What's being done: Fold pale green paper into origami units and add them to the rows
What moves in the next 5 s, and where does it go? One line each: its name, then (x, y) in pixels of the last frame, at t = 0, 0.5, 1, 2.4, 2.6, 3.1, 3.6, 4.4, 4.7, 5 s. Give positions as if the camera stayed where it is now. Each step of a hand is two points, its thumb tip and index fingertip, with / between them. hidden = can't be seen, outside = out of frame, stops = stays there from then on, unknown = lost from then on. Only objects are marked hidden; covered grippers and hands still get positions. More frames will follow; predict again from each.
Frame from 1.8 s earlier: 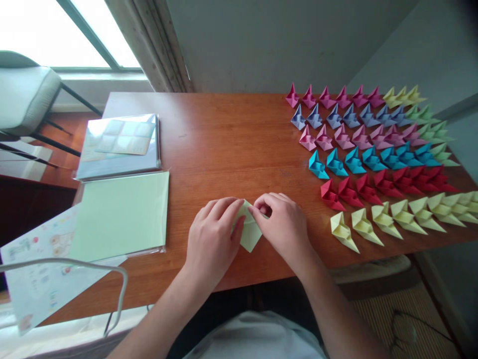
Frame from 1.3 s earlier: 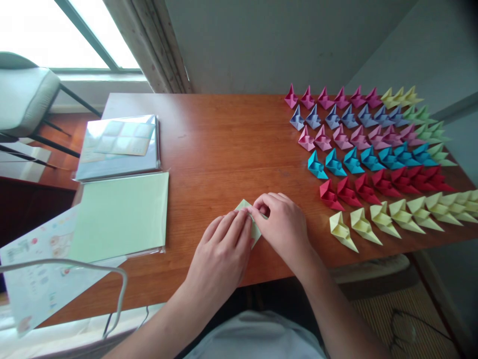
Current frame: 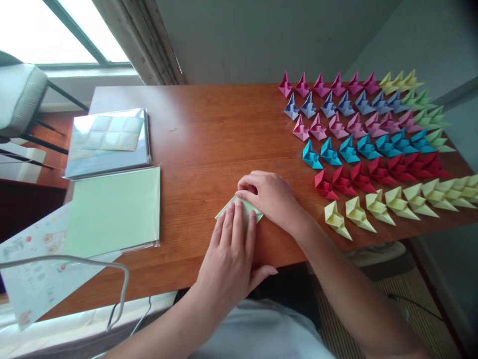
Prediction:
pale green folded origami paper: (240, 210) (240, 212) (240, 210) (240, 219) (240, 220) (242, 228) (252, 208) (249, 221) (247, 222) (247, 216)
left hand: (277, 268)/(253, 213) (281, 269)/(259, 213) (278, 267)/(257, 214) (238, 209)/(241, 191) (238, 211)/(241, 198) (240, 217)/(245, 203) (245, 209)/(241, 208) (235, 223)/(244, 221) (234, 235)/(244, 229) (234, 229)/(243, 226)
right hand: (240, 193)/(243, 195) (241, 190)/(242, 195) (273, 230)/(259, 212) (258, 212)/(259, 209) (257, 214)/(260, 218) (259, 214)/(261, 221) (272, 211)/(272, 186) (265, 219)/(254, 219) (266, 229)/(256, 226) (263, 227)/(257, 229)

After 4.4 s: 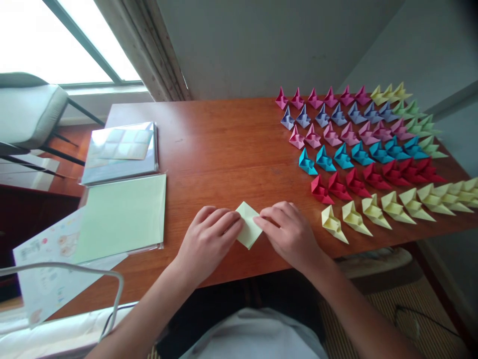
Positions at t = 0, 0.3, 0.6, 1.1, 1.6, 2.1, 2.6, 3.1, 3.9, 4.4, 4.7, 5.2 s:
pale green folded origami paper: (248, 224) (247, 226) (247, 220) (244, 216) stops
left hand: (234, 226)/(244, 225) (234, 238)/(244, 232) (234, 233)/(242, 230) (237, 216)/(240, 210) (235, 216)/(241, 206) (250, 245)/(255, 220) (261, 254)/(255, 219) (264, 255)/(254, 217) (267, 257)/(253, 218) stops
right hand: (263, 222)/(253, 223) (265, 232)/(255, 230) (262, 230)/(256, 233) (258, 219)/(254, 217) (259, 216)/(258, 222) (259, 214)/(259, 221) (256, 211)/(255, 211) (250, 199)/(243, 203) stops

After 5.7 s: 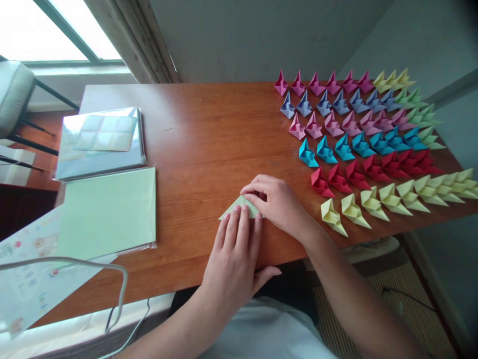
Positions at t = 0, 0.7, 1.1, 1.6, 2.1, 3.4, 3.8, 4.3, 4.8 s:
pale green folded origami paper: (241, 208) (243, 207) (243, 208) (246, 207) (246, 211) (255, 214) (249, 206) (253, 206) (254, 214)
left hand: (280, 272)/(260, 217) (273, 269)/(255, 217) (232, 258)/(220, 216) (238, 221)/(244, 196) (235, 217)/(246, 198) (260, 219)/(256, 198) (258, 221)/(257, 194) (257, 219)/(256, 192) (255, 223)/(255, 192)
right hand: (246, 194)/(241, 197) (271, 232)/(257, 214) (270, 229)/(257, 215) (263, 215)/(253, 201) (260, 216)/(256, 208) (285, 214)/(285, 198) (262, 226)/(253, 211) (264, 221)/(252, 206) (266, 220)/(257, 210)

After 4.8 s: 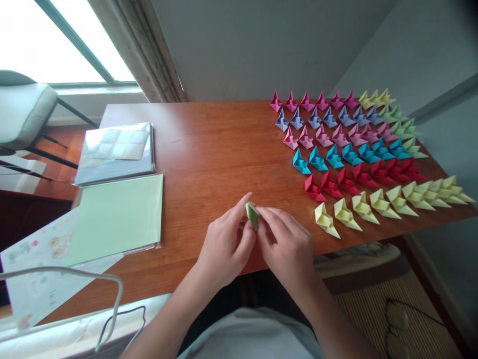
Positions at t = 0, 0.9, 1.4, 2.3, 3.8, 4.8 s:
pale green folded origami paper: (252, 215) (244, 220) (259, 219) (258, 217) (267, 224) (256, 211)
left hand: (252, 223)/(253, 196) (243, 221)/(252, 209) (254, 225)/(251, 190) (249, 220)/(258, 205) (267, 236)/(261, 242) (259, 220)/(254, 230)
right hand: (262, 221)/(254, 211) (259, 231)/(249, 220) (275, 220)/(262, 212) (275, 223)/(262, 212) (264, 216)/(262, 214) (279, 203)/(270, 216)

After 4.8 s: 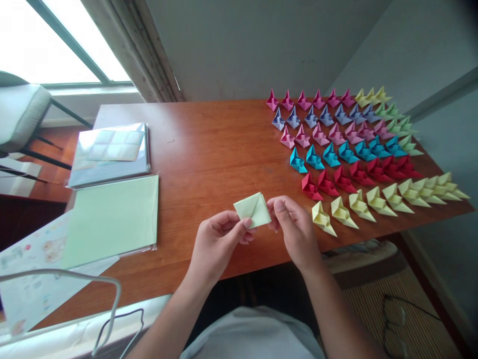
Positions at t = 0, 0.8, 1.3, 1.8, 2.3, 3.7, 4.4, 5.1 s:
pale green folded origami paper: (252, 211) (259, 218) (257, 220) (258, 223) (257, 225) (245, 217) stops
left hand: (255, 220)/(251, 230) (265, 231)/(255, 239) (268, 232)/(257, 238) (264, 229)/(257, 242) (253, 220)/(255, 230) (234, 218)/(241, 209) (235, 223)/(244, 218) (237, 225)/(242, 224)
right hand: (275, 202)/(267, 216) (267, 203)/(266, 217) (261, 205)/(263, 215) (261, 204)/(262, 216) (257, 208)/(259, 218) (252, 212)/(247, 210) (250, 229)/(246, 220) (249, 221)/(247, 221)

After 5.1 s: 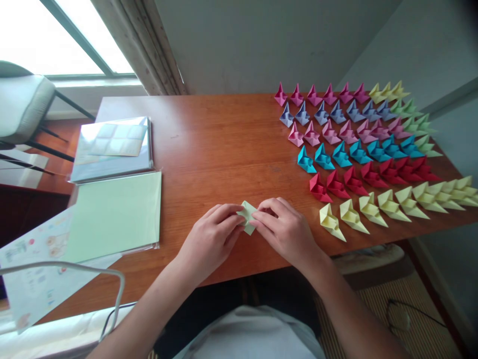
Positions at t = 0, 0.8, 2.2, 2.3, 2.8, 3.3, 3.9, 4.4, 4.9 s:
left hand: (242, 226)/(247, 225) (232, 221)/(235, 223) (242, 214)/(245, 212) (242, 213)/(246, 204) (240, 212)/(244, 200) (240, 210)/(244, 201) (240, 211)/(246, 202) (250, 236)/(256, 214) (270, 250)/(256, 217)
right hand: (254, 221)/(251, 221) (251, 218)/(246, 222) (261, 213)/(260, 219) (261, 211)/(262, 219) (251, 209)/(254, 213) (251, 205)/(252, 210) (251, 202)/(252, 207) (245, 202)/(254, 203) (245, 202)/(254, 204)

